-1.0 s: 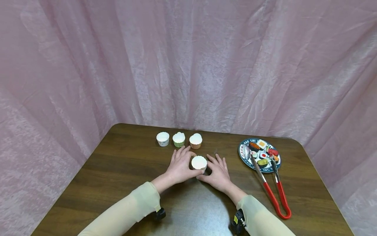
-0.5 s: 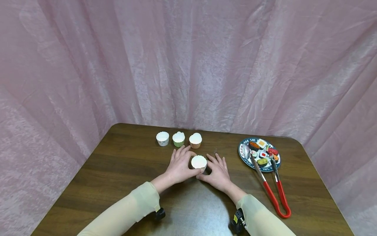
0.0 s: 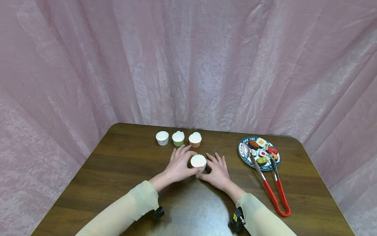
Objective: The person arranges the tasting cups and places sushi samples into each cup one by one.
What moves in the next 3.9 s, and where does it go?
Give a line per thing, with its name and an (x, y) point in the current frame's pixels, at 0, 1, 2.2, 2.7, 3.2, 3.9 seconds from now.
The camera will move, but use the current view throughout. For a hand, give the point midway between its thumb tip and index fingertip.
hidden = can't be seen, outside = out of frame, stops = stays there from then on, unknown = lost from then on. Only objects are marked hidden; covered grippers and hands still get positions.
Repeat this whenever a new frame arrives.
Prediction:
green patterned paper cup: (199, 162) (198, 162) (197, 160) (195, 155) (195, 143) (210, 134)
left hand: (197, 161) (196, 161) (195, 157) (193, 152) (193, 141) (208, 132)

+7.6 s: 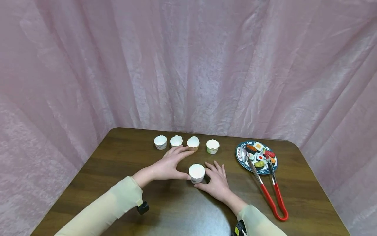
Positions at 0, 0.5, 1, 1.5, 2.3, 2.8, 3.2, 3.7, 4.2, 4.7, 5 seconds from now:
left hand: (190, 163) (193, 167) (195, 170) stops

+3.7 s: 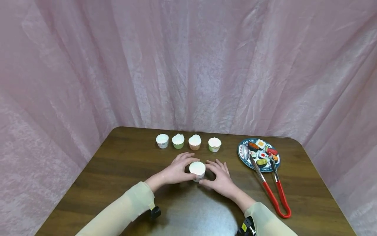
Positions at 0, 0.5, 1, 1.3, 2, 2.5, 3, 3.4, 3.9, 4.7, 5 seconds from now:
white patterned paper cup: (197, 170) (197, 170) (197, 170) (197, 169) (197, 167) (177, 147) (157, 145) (158, 152) stops
left hand: (197, 168) (197, 168) (197, 167) (197, 167) (196, 164) (177, 145) (157, 143) (158, 150) (157, 153) (153, 147) (162, 145)
right hand: (199, 172) (201, 170) (200, 170) (200, 171) (196, 174) (197, 176) (197, 179) stops

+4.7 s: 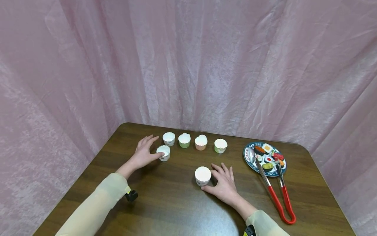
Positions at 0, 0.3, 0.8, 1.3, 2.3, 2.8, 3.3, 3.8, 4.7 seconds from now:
white patterned paper cup: (203, 175) (203, 175) (203, 175) (203, 175) (203, 175) (203, 174) (203, 173) (202, 168) (182, 145)
left hand: (160, 145) (169, 144) (192, 158) (201, 172) (202, 173) (203, 172) (203, 172) (202, 166) (181, 144)

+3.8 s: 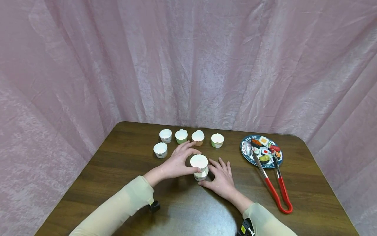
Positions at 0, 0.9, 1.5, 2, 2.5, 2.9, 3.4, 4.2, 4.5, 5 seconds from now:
white patterned paper cup: (199, 163) (178, 141) (179, 151) stops
left hand: (199, 162) (178, 140) (178, 149) (181, 152) (180, 152) (177, 147) (179, 148) (200, 173) (203, 173) (203, 172)

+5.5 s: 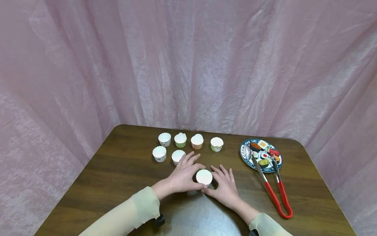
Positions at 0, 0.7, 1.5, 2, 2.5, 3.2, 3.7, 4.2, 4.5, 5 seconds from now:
white patterned paper cup: (204, 178) (204, 177) (204, 177) (204, 174) (194, 155) (197, 155) (200, 158) stops
left hand: (203, 177) (203, 177) (204, 177) (204, 173) (195, 153) (197, 152) (200, 156) (199, 157) (199, 151) (188, 142)

